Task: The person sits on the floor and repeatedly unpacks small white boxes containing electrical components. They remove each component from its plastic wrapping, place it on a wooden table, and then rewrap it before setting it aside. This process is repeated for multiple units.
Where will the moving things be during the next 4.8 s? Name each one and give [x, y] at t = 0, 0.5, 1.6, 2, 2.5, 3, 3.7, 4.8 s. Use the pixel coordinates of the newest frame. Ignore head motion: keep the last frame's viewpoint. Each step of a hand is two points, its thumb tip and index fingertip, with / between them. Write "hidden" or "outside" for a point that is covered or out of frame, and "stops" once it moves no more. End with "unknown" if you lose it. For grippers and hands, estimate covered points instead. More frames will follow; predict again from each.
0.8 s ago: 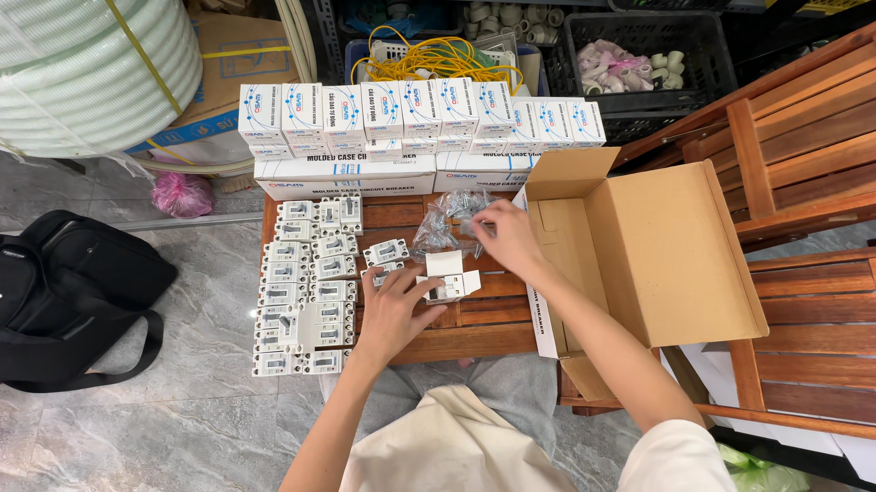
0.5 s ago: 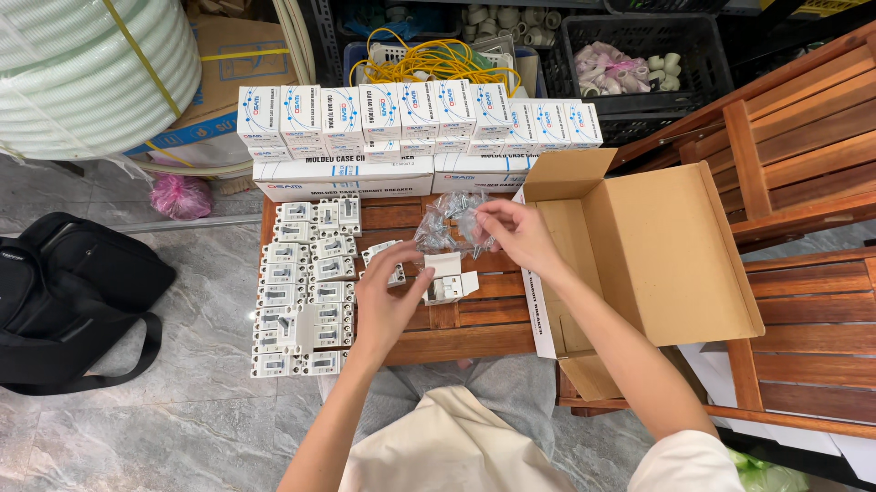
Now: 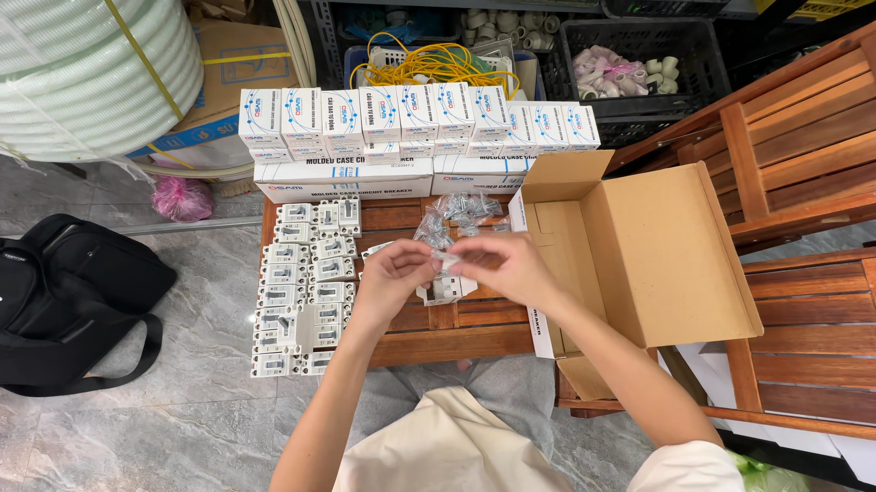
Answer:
small clear bag of screws: [445, 261] [444, 264] [420, 280] hidden hidden hidden hidden hidden
left hand: [439, 269]/[434, 251] [444, 278]/[440, 255] [412, 286]/[414, 279] [416, 284]/[417, 277] [422, 289]/[423, 281] [432, 293]/[425, 267] [422, 294]/[430, 276] [430, 298]/[436, 291]
right hand: [451, 269]/[446, 251] [453, 272]/[444, 258] [434, 292]/[430, 292] [432, 292]/[426, 283] [478, 268]/[477, 242] [451, 291]/[450, 252] [454, 295]/[444, 285] [452, 303]/[444, 292]

